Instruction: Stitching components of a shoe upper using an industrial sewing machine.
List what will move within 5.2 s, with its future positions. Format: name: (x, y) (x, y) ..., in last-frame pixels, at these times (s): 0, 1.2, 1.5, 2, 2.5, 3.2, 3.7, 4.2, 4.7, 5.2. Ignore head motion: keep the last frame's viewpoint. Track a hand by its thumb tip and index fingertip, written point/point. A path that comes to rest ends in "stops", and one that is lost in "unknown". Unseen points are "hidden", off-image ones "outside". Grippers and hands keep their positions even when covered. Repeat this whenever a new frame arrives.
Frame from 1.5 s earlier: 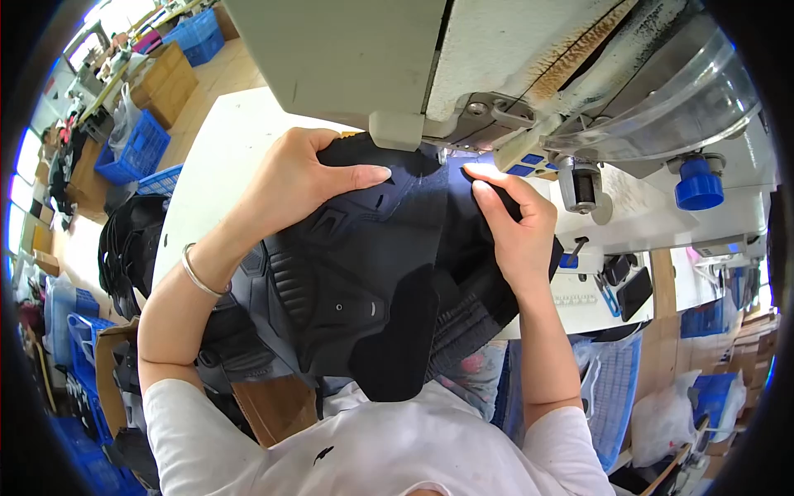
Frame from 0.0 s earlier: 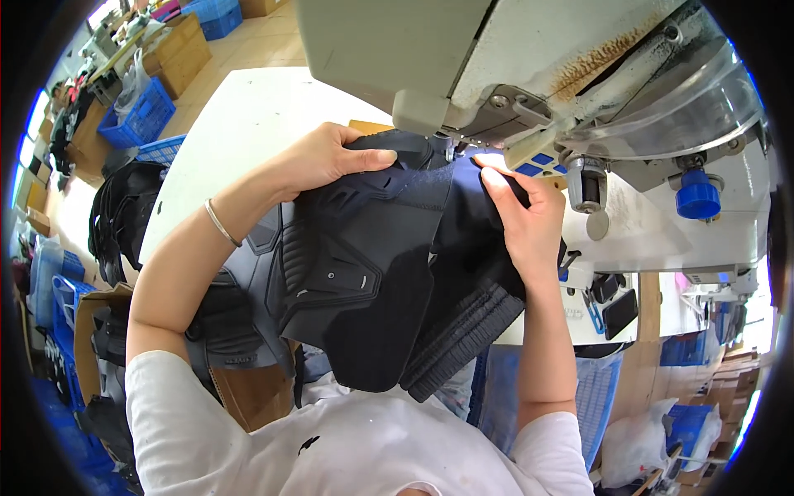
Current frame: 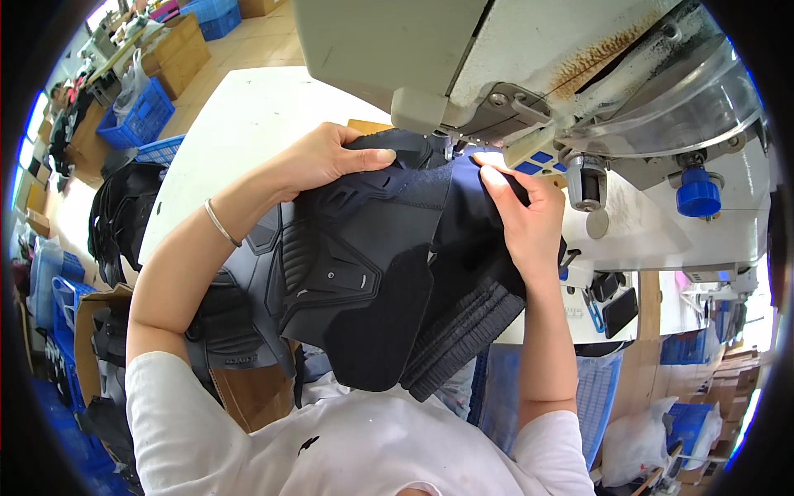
black shoe upper with ribbed collar: (378, 260) (380, 247) (381, 243) (383, 242) (385, 232) (403, 231) (393, 228) (405, 214) (395, 215) (398, 219)
left hand: (391, 156)/(376, 166) (395, 141)/(377, 145) (397, 134)/(380, 134) (394, 126)/(383, 120) (389, 122)/(382, 99) (384, 310)/(403, 274) (410, 323)/(410, 287) (369, 268)/(362, 241) (394, 281)/(412, 258) (411, 287)/(425, 265)
right hand: (491, 175)/(489, 164) (493, 174)/(514, 158) (513, 175)/(495, 146) (489, 173)/(504, 142) (516, 195)/(530, 169) (498, 297)/(533, 264) (501, 264)/(489, 244) (452, 287)/(498, 268) (450, 291)/(488, 271) (466, 290)/(498, 269)

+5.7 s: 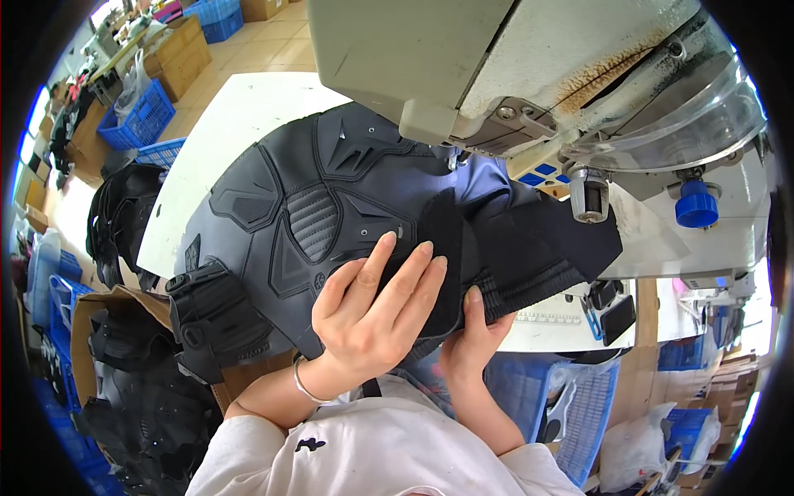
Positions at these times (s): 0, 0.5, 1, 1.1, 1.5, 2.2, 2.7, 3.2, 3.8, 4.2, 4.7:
black shoe upper with ribbed collar: (403, 223) (395, 207) (402, 210) (397, 208) (401, 208) (398, 197) (394, 188) (392, 188) (403, 189) (398, 187) (228, 246)
left hand: (415, 294)/(431, 262) (428, 266)/(441, 241) (425, 267)/(439, 247) (424, 272)/(443, 249) (433, 267)/(444, 250) (402, 240)/(428, 214) (414, 248)/(436, 229) (376, 215)/(408, 201) (326, 262)/(327, 221) (379, 181)/(380, 162) (202, 317)/(194, 287)
right hand: (467, 290)/(502, 271) (475, 271)/(509, 253) (475, 274)/(505, 256) (476, 274)/(508, 255) (479, 272)/(511, 253) (467, 269)/(492, 253) (462, 270)/(485, 253) (413, 269)/(441, 252) (418, 263)/(456, 246) (417, 265)/(444, 245) (301, 349)/(312, 323)

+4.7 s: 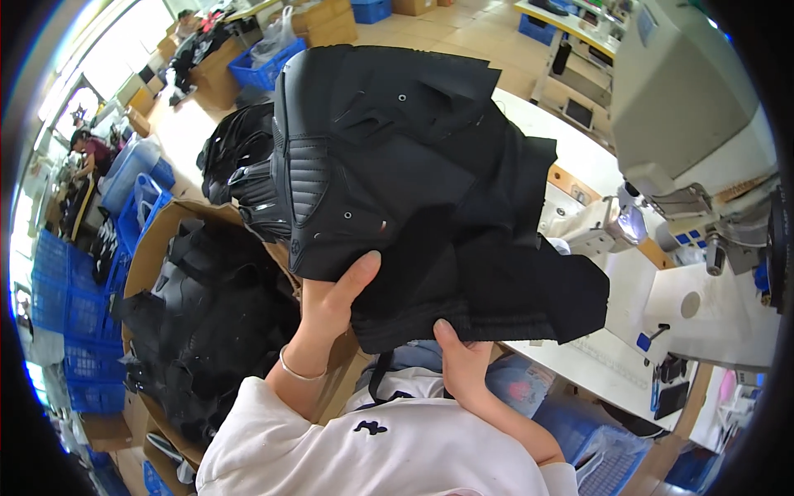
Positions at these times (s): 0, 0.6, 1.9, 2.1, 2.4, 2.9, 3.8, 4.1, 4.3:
black shoe upper with ribbed collar: (416, 205) (166, 223) hidden hidden hidden hidden hidden hidden hidden
black molded shoe upper panel: hidden hidden (271, 155) (271, 145) (276, 123) (352, 17) (503, 206) stops
black fabric shoe lining with ribbed collar: hidden hidden hidden hidden hidden hidden (562, 465) (575, 464) (585, 492)
left hand: (372, 258)/(371, 228) (94, 244)/(99, 219) (289, 183)/(263, 177) (295, 149)/(293, 163) (294, 107)/(295, 119) (352, 70)/(361, 63) (504, 355)/(489, 372) (525, 415)/(516, 419) (527, 448)/(526, 443)
right hand: (438, 323)/(455, 303) (438, 320)/(437, 292) (493, 291)/(487, 287) (494, 290)/(489, 285) (485, 290)/(480, 284) (477, 297)/(472, 291) (547, 480)/(536, 485) (567, 480)/(560, 481) outside

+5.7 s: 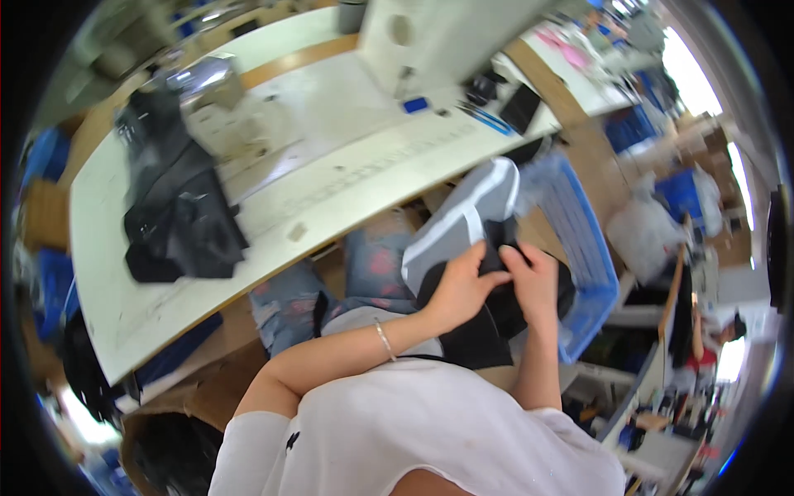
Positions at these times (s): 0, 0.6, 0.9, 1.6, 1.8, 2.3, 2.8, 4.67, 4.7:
black molded shoe upper panel: (176, 192) (176, 192) (161, 190) (149, 282) (166, 277) (165, 266) (165, 262) (159, 254) (154, 253)
black fabric shoe lining with ribbed collar: (484, 267) (391, 221) (323, 189) (271, 165) (262, 155) (281, 153) (277, 158) (284, 153) (284, 154)
left hand: (506, 276)/(497, 252) (237, 231)/(249, 209) (205, 241)/(204, 227) (111, 173)/(114, 166) (137, 172)/(142, 164) (151, 145)/(140, 141) (155, 141)/(138, 147) (154, 123)/(152, 117) (153, 118)/(156, 116)
right hand: (505, 253)/(508, 257) (366, 123)/(384, 119) (287, 102)/(309, 98) (245, 86)/(245, 60) (239, 83)/(226, 71) (252, 83)/(240, 76) (250, 83)/(240, 75) (252, 65)/(260, 65) (252, 64)/(260, 64)

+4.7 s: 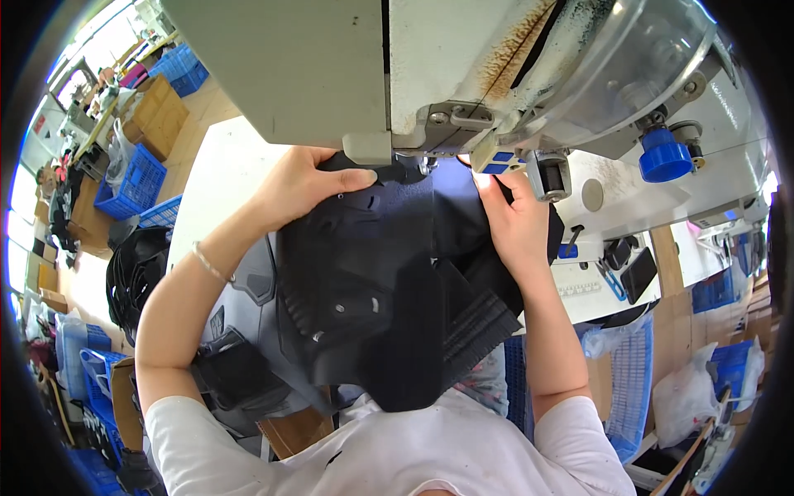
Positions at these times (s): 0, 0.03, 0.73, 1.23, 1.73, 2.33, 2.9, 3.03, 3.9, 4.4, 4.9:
black molded shoe upper panel: (320, 291) (316, 289) (326, 294) (321, 282) (323, 274) (329, 268) (329, 265) (342, 271) (331, 260) (307, 239) (314, 263)
black fabric shoe lining with ribbed collar: (478, 273) (477, 274) (483, 267) (484, 264) (485, 253) (487, 248) (489, 239) (488, 248) (511, 218) (499, 236) (516, 244)
left hand: (371, 175)/(361, 157) (374, 170)/(367, 160) (372, 177)/(364, 172) (372, 169)/(365, 161) (373, 162)/(371, 146) (363, 158)/(359, 129) (347, 155)/(329, 118) (314, 251)/(310, 209) (416, 302)/(417, 278) (336, 305)/(320, 310) (396, 295)/(407, 265)
right hand: (484, 179)/(488, 180) (485, 179)/(488, 179) (482, 175)/(480, 163) (480, 175)/(494, 179) (483, 173)/(491, 173) (476, 171)/(480, 165) (553, 279)/(593, 254) (528, 306)/(506, 274) (497, 266)/(488, 242) (467, 286)/(496, 256) (478, 296)/(520, 268)

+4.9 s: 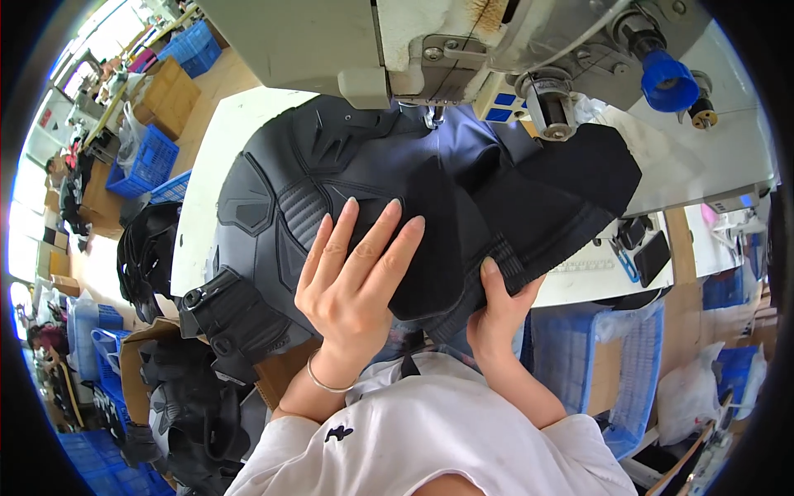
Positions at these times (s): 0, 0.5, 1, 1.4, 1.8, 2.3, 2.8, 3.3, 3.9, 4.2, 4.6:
black molded shoe upper panel: (316, 217) (320, 220) (319, 214) (304, 211) (325, 202) (322, 208) (323, 195) (298, 178) (309, 166) (311, 161) (313, 144)
black fabric shoe lining with ribbed collar: (527, 211) (534, 197) (536, 182) (519, 193) (532, 188) (536, 184) (531, 182) (509, 193) (528, 191) (524, 191) (518, 192)
left hand: (400, 253)/(412, 221) (411, 256)/(419, 224) (414, 248)/(418, 212) (391, 226)/(387, 190) (410, 239)/(419, 211) (416, 237)/(423, 212) (412, 221)/(421, 199) (369, 184)/(364, 158) (388, 215)/(407, 206) (385, 208)/(406, 199) (376, 193)/(393, 187)
right hand: (488, 262)/(531, 237) (491, 260)/(535, 228) (495, 243)/(534, 214) (485, 237)/(530, 213) (478, 240)/(527, 215) (485, 234)/(528, 209) (483, 226)/(533, 196) (473, 230)/(529, 211) (469, 231)/(517, 210) (466, 233)/(517, 208) (459, 229)/(505, 210)

